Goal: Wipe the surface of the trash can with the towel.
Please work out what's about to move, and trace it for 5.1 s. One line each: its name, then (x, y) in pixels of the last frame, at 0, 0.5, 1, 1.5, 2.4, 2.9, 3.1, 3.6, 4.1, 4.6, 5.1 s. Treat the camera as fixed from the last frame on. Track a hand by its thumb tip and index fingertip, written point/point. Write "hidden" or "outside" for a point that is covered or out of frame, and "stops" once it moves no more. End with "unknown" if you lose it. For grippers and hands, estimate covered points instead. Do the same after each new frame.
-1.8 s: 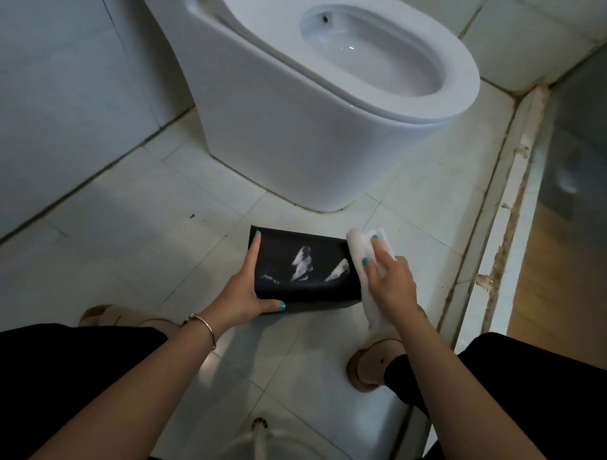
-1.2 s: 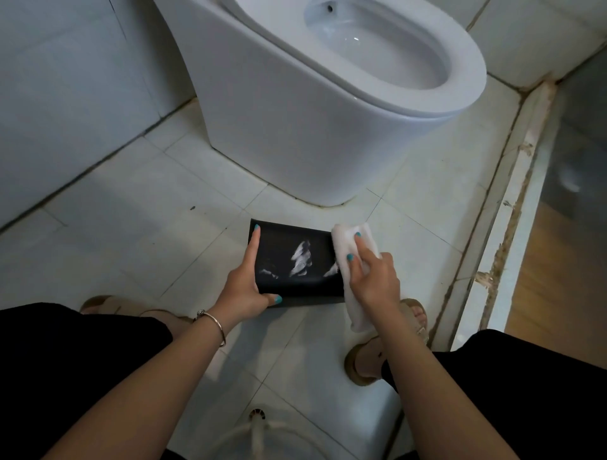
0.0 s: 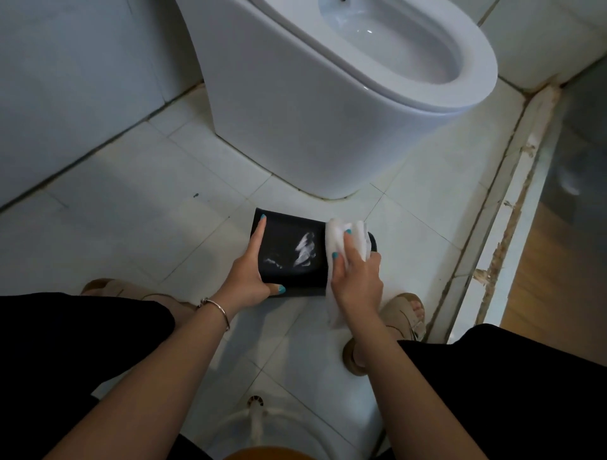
white towel: (345, 255) (353, 255) (342, 255) (357, 256) (358, 254) (347, 257) (359, 255) (371, 257) (367, 255) (355, 252) (343, 249)
left hand: (284, 288)/(265, 215) (285, 288)/(270, 218) (285, 290)/(267, 218) (286, 288)/(268, 217) (292, 290)/(272, 219) (293, 288)/(272, 217) (294, 287)/(272, 215) (296, 290)/(276, 218) (297, 288)/(277, 218) (296, 288)/(274, 216) (295, 286)/(273, 215)
right hand: (341, 251)/(351, 232) (346, 251)/(356, 232) (332, 255)/(344, 234) (346, 256)/(360, 236) (347, 254)/(363, 236) (338, 259)/(349, 236) (348, 255)/(364, 237) (356, 250)/(374, 233) (351, 252)/(376, 233) (342, 250)/(356, 225) (334, 243)/(346, 219)

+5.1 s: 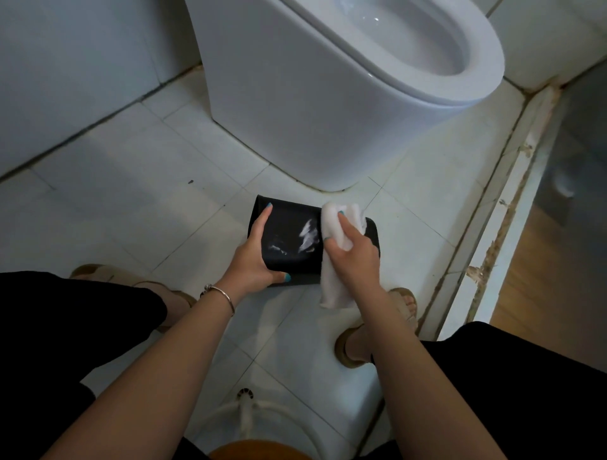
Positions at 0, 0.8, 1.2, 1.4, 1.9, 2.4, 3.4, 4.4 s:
right hand: (331, 235)/(344, 212) (331, 240)/(341, 216) (332, 239)/(338, 210) (328, 245)/(333, 216) (325, 247)/(332, 212) (328, 246)/(332, 217) (327, 237)/(323, 206) (334, 245)/(328, 213)

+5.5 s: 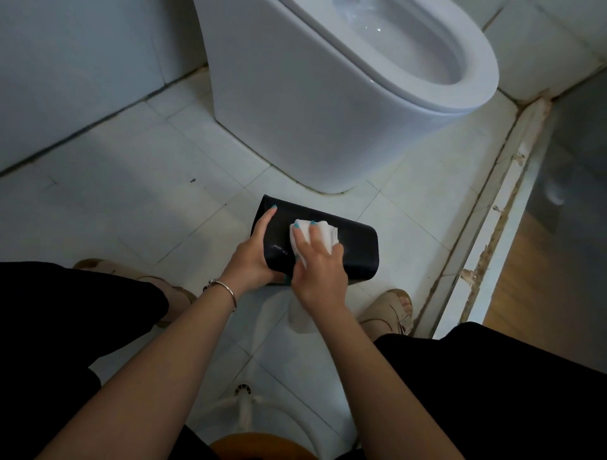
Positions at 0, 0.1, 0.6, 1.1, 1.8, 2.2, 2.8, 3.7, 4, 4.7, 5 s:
white towel: (311, 252) (320, 248) (329, 250) (320, 252) (290, 250) (312, 251) (299, 253) (356, 240) (305, 232) (325, 232) (324, 227)
left hand: (292, 273)/(273, 205) (291, 274)/(276, 204) (290, 275)/(277, 204) (291, 276)/(277, 206) (287, 264)/(274, 208) (294, 269)/(275, 203) (293, 269)/(275, 205) (292, 275)/(279, 204) (298, 271)/(275, 205) (283, 280)/(272, 192) (283, 272)/(265, 185)
right hand: (302, 259)/(295, 224) (315, 260)/(305, 225) (327, 262)/(314, 230) (318, 269)/(303, 237) (283, 279)/(270, 241) (300, 282)/(289, 241) (293, 279)/(275, 246) (343, 238)/(358, 217) (293, 231)/(306, 206) (315, 228)/(326, 203) (313, 222)/(326, 198)

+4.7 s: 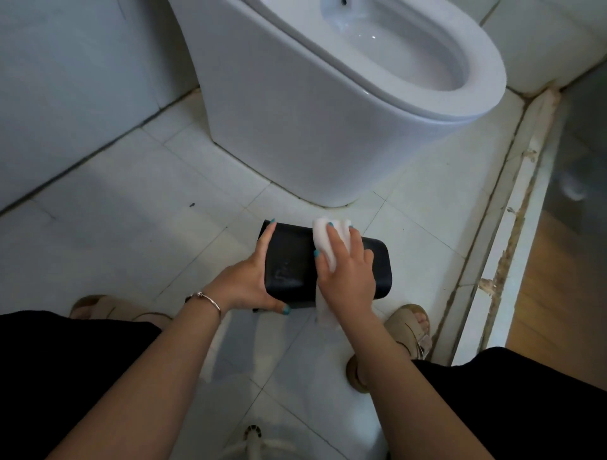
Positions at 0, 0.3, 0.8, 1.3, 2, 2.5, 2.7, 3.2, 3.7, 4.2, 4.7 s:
white towel: (330, 256) (329, 251) (328, 253) (339, 253) (357, 254) (325, 246) (340, 248) (343, 250) (323, 245) (308, 247) (303, 244)
left hand: (288, 312)/(271, 219) (288, 303)/(264, 212) (273, 306)/(270, 212) (272, 304)/(271, 215) (275, 305)/(271, 214) (273, 305)/(269, 214) (275, 305)/(271, 216) (274, 307)/(269, 216) (276, 302)/(268, 215) (281, 304)/(266, 215) (285, 313)/(267, 219)
right hand: (319, 252)/(330, 225) (317, 246)/(329, 220) (316, 249)/(327, 221) (329, 244)/(340, 219) (348, 243)/(360, 221) (316, 240)/(322, 213) (325, 247)/(337, 220) (322, 249)/(336, 225) (308, 247)/(315, 223) (294, 260)/(310, 218) (269, 254)/(287, 225)

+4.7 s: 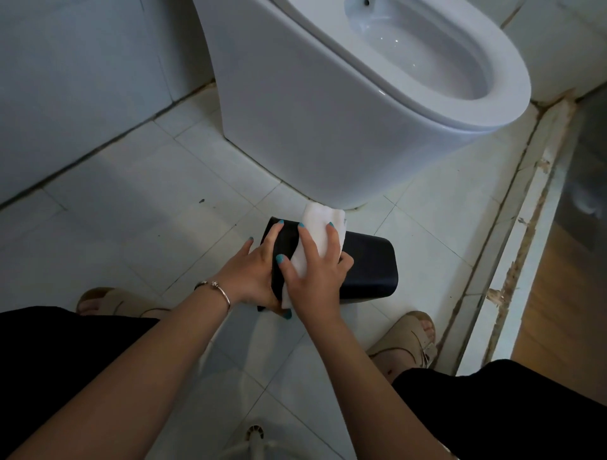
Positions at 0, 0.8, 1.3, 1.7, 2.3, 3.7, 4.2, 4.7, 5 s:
white towel: (316, 247) (336, 246) (338, 246) (316, 240) (335, 241) (350, 244) (378, 246) (319, 239) (306, 233)
left hand: (295, 316)/(280, 220) (290, 313)/(281, 219) (293, 316)/(280, 222) (295, 314)/(278, 221) (297, 315)/(282, 224) (306, 300)/(283, 220) (306, 302)/(284, 222) (293, 303)/(274, 224) (294, 297)/(273, 220)
right hand: (282, 256)/(300, 227) (305, 255)/(322, 229) (312, 253)/(324, 230) (291, 238)/(302, 217) (312, 241)/(323, 222) (333, 243)/(337, 221) (372, 240)/(370, 223) (303, 235)/(307, 214) (294, 233)/(298, 205)

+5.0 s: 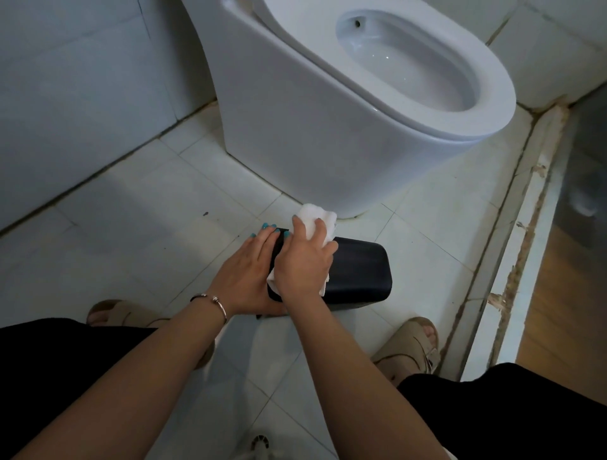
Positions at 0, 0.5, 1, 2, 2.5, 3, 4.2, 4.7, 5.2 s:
black trash can: (322, 270) (322, 270) (323, 274) (323, 274) (326, 274) (328, 273) (329, 273) (329, 276) (329, 282)
white towel: (306, 242) (317, 238) (322, 256) (353, 265) (342, 265) (324, 260) (342, 262) (360, 268) (362, 274)
left hand: (295, 304)/(274, 231) (289, 309)/(274, 234) (293, 313)/(275, 241) (295, 311)/(280, 235) (294, 310)/(279, 236) (293, 310)/(279, 236) (293, 309)/(279, 234) (309, 262)/(268, 216) (314, 254)/(270, 223)
right hand: (294, 242)/(298, 215) (307, 231)/(309, 213) (303, 267)/(306, 244) (332, 280)/(349, 240) (326, 279)/(332, 245) (312, 273)/(313, 244) (330, 266)/(334, 238) (347, 264)/(354, 238) (348, 274)/(355, 247)

